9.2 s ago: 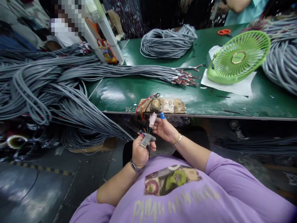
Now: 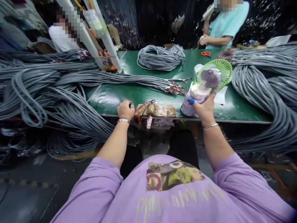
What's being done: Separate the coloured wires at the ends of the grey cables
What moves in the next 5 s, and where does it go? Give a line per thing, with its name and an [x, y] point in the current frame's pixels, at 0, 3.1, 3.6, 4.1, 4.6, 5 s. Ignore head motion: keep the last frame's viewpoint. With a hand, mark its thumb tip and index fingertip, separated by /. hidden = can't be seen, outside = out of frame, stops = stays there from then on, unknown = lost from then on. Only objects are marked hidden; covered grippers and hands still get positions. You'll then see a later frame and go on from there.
purple flip-lid water bottle: [195, 100] hidden hidden hidden [184, 122] [197, 102]

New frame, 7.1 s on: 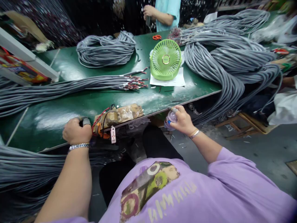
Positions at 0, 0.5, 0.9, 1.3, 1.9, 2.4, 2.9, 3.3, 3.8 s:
purple flip-lid water bottle: [171, 120] [162, 120] hidden hidden hidden hidden hidden hidden hidden
bunch of grey cables with coloured wire ends: hidden hidden hidden hidden hidden hidden [60, 93] [42, 108] [7, 150]
left hand: [87, 119]/[83, 118] [86, 119]/[82, 118] [86, 120]/[84, 119] [86, 120]/[83, 119] [87, 121]/[89, 118] [74, 104]/[73, 99] [84, 96]/[80, 90] [79, 105]/[76, 103] [65, 131]/[65, 130]
right hand: [171, 121]/[170, 108] [162, 123]/[162, 117] [150, 121]/[149, 117] unknown

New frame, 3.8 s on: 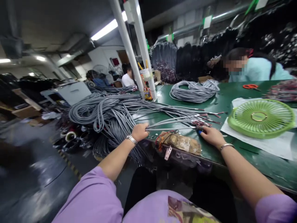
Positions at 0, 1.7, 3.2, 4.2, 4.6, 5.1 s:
bunch of grey cables with coloured wire ends: [130, 126] [129, 157] [135, 165] [133, 160] [134, 158] [134, 157]
left hand: [147, 130]/[147, 129] [147, 178]/[152, 186] [159, 175]/[162, 178] [156, 176]/[155, 178] [155, 174]/[154, 179] [155, 173]/[154, 176]
right hand: [200, 132]/[199, 131] [206, 130]/[203, 128] [159, 176]/[162, 174] [154, 172]/[157, 171] [154, 171]/[157, 171] [156, 170]/[159, 173]

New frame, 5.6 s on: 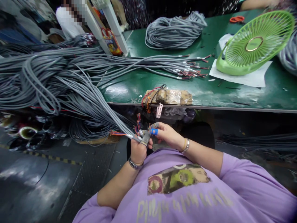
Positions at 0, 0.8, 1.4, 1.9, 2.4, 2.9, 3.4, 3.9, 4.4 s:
bunch of grey cables with coloured wire ends: [123, 126] [128, 121] stops
left hand: [149, 133]/[150, 137] [160, 125]/[158, 129] [158, 124]/[157, 128] [158, 126]/[156, 130] [156, 125]/[154, 129] [156, 123]/[154, 127] stops
right hand: [150, 132]/[151, 131] [161, 104]/[158, 111] [160, 101]/[154, 108] [165, 102]/[155, 110] [161, 104]/[155, 111] stops

